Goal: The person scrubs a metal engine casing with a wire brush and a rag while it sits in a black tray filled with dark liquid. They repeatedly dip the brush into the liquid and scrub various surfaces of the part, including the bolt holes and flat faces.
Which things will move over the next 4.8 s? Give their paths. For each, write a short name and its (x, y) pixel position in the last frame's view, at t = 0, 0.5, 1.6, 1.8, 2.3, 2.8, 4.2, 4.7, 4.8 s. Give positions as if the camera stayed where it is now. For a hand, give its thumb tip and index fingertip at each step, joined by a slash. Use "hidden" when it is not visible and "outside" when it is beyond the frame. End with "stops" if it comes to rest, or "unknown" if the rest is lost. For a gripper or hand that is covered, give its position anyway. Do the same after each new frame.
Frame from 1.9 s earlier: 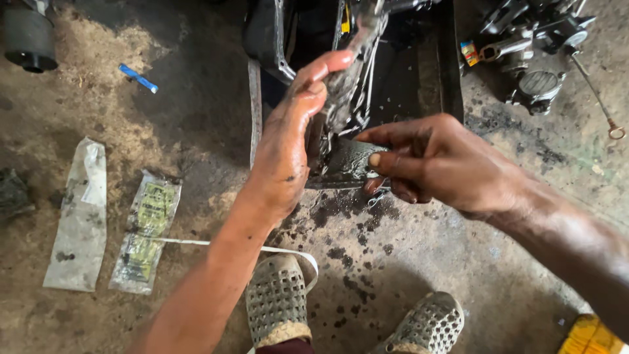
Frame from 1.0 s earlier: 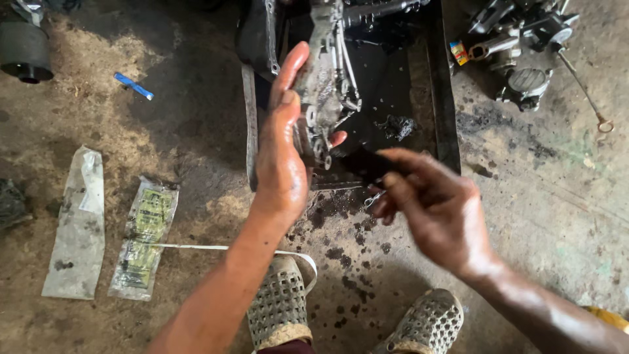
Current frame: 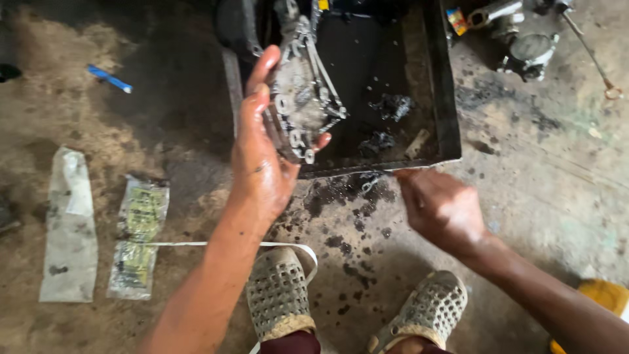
silver metal engine casing: (301, 90) (321, 88) (316, 88) (323, 75) (309, 76) (316, 79) (317, 104) (331, 112) (332, 118)
flat black scraper blade: (391, 174) (357, 143) (341, 150) (347, 145) (372, 141) (350, 143) (363, 106) (341, 114) (330, 109)
left hand: (262, 90)/(275, 47) (272, 84)/(294, 42) (286, 85)/(311, 52) (287, 87)/(315, 49) (265, 79)/(281, 32) (267, 80)/(291, 38) (283, 85)/(306, 63) (298, 84)/(327, 67) (296, 83)/(326, 65)
right hand: (403, 183)/(408, 186) (379, 146)/(375, 138) (358, 149)/(354, 148) (373, 142)/(368, 136) (403, 151)/(391, 148) (366, 142)/(361, 140) (397, 110)/(381, 103) (360, 109)/(332, 121) (367, 102)/(334, 106)

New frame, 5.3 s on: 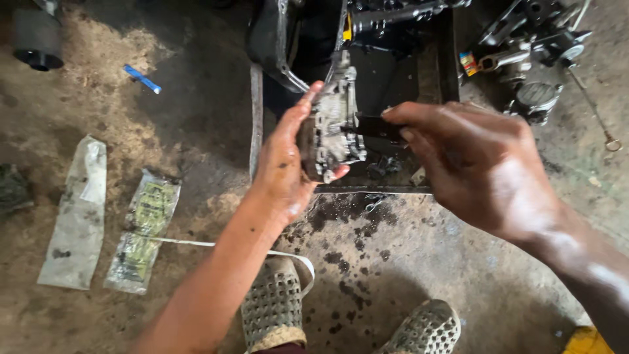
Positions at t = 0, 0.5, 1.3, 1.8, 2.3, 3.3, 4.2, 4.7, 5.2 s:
silver metal engine casing: (335, 121) (342, 118) (346, 109) (340, 107) (339, 102) (329, 102) (333, 96) (347, 123) (346, 129)
flat black scraper blade: (375, 127) (340, 129) (344, 131) (348, 135) (339, 153) (348, 156) (334, 166) (334, 176) (334, 166)
left hand: (299, 102)/(324, 80) (312, 103)/(335, 81) (310, 104)/(339, 76) (303, 106)/(326, 72) (308, 116)/(327, 77) (291, 104)/(316, 75) (294, 108)/(317, 66) (301, 118)/(329, 122) (315, 111)/(347, 128)
right hand: (408, 136)/(393, 121) (372, 142)/(349, 124) (374, 141)/(357, 130) (383, 148)/(369, 128) (368, 156)/(354, 140) (370, 157)/(361, 137) (363, 168)/(347, 163) (352, 190)/(349, 169) (347, 175)/(338, 166)

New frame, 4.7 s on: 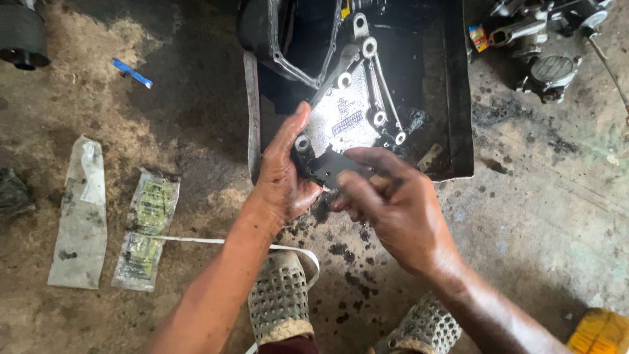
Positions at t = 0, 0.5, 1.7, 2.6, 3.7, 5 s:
silver metal engine casing: (346, 113) (346, 120) (332, 116) (321, 112) (322, 112) (351, 91)
flat black scraper blade: (336, 168) (335, 159) hidden (358, 153) (384, 166) (384, 166)
dark oily scrubbing rag: (413, 120) (413, 120) (413, 120) (413, 120) (384, 95) (338, 91)
left hand: (297, 111)/(328, 112) (312, 103)/(347, 118) (301, 99)/(332, 115) (298, 100)/(321, 123) (280, 104)/(316, 106) (318, 90)/(359, 90)
right hand: (353, 185)/(350, 161) (348, 169)/(338, 160) (355, 149)/(334, 138) (382, 159)/(378, 150) (384, 139)/(379, 110) (354, 105)/(341, 96)

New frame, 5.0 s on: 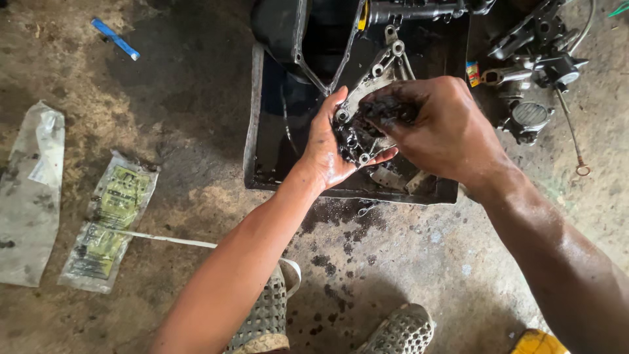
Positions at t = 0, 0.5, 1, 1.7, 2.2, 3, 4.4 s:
silver metal engine casing: (374, 98) (393, 103) (345, 110) (365, 96) (373, 98) (415, 102) (388, 100)
dark oily scrubbing rag: (388, 108) (452, 119) (400, 112) (394, 120) (389, 116) hidden (431, 123)
left hand: (341, 92)/(378, 98) (398, 136)/(390, 97) (310, 87)/(344, 98) (328, 87)/(366, 92) (340, 90)/(371, 90) (383, 127)/(396, 113) (360, 81)/(388, 85)
right hand: (384, 119)/(370, 105) (441, 126)/(438, 114) (382, 145)/(387, 122) (386, 134)/(371, 120) (375, 124)/(365, 111) (366, 134)/(377, 116) (445, 109)/(427, 114)

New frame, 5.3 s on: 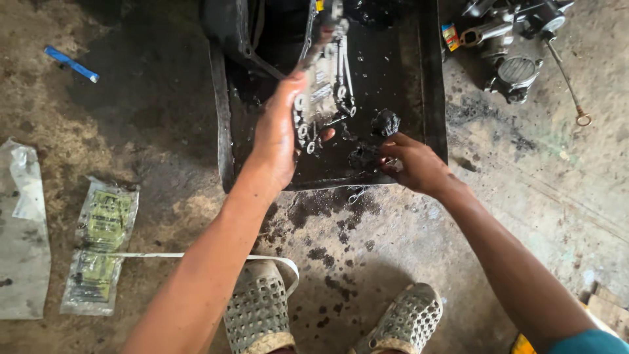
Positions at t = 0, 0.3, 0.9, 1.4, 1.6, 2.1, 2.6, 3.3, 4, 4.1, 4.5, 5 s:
silver metal engine casing: (324, 87) (313, 76) (329, 76) (332, 74) (330, 77) (339, 97) (341, 100) (343, 107) (352, 95) (351, 87) (365, 100) (375, 78)
flat black scraper blade: (391, 163) (388, 142) (346, 129) (340, 134) (340, 138) (330, 142) (343, 146) (351, 153) (336, 121) (335, 120) (357, 112) (389, 101)
left hand: (298, 78)/(319, 75) (275, 65)/(310, 62) (283, 63)/(316, 55) (295, 76)/(323, 80) (290, 80)/(316, 76) (310, 75)/(340, 91) (335, 64)/(348, 93) (327, 80)/(346, 104) (335, 81)/(350, 104) (332, 74)/(351, 73) (351, 60)/(368, 96) (362, 61)/(380, 51)
right hand: (385, 170)/(377, 154) (402, 148)/(395, 135) (353, 141)/(342, 125) (358, 130)/(344, 121) (350, 124)/(340, 128) (354, 155)/(340, 150) (361, 164)/(342, 157) (360, 158)/(352, 150) (379, 135)/(349, 128) (373, 134)/(348, 127) (382, 136)/(368, 128) (412, 108)/(396, 97)

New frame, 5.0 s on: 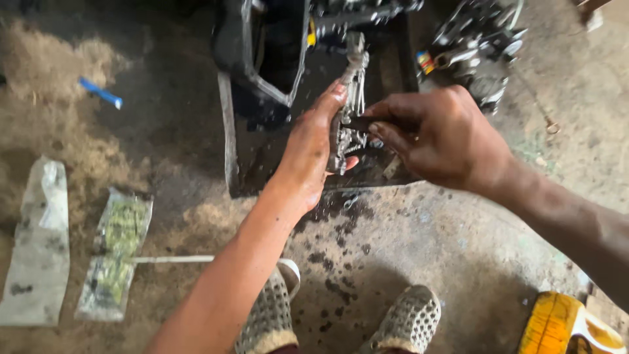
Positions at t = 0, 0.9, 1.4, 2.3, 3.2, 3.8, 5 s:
silver metal engine casing: (350, 106) (461, 38) outside outside outside outside (493, 32)
flat black scraper blade: (364, 124) (502, 161) (570, 157) (554, 126) (530, 121) (502, 106) (533, 108)
left hand: (337, 93)/(353, 88) (417, 99)/(474, 49) (557, 34)/(564, 13) (440, 53)/(444, 28) (427, 15)/outside outside outside/(499, 17)
right hand: (378, 125)/(368, 119) (529, 164)/(527, 146) (545, 167)/(534, 151) (531, 121)/(511, 114) (515, 120)/(518, 101) (493, 147)/(500, 111) (523, 123)/(519, 106)

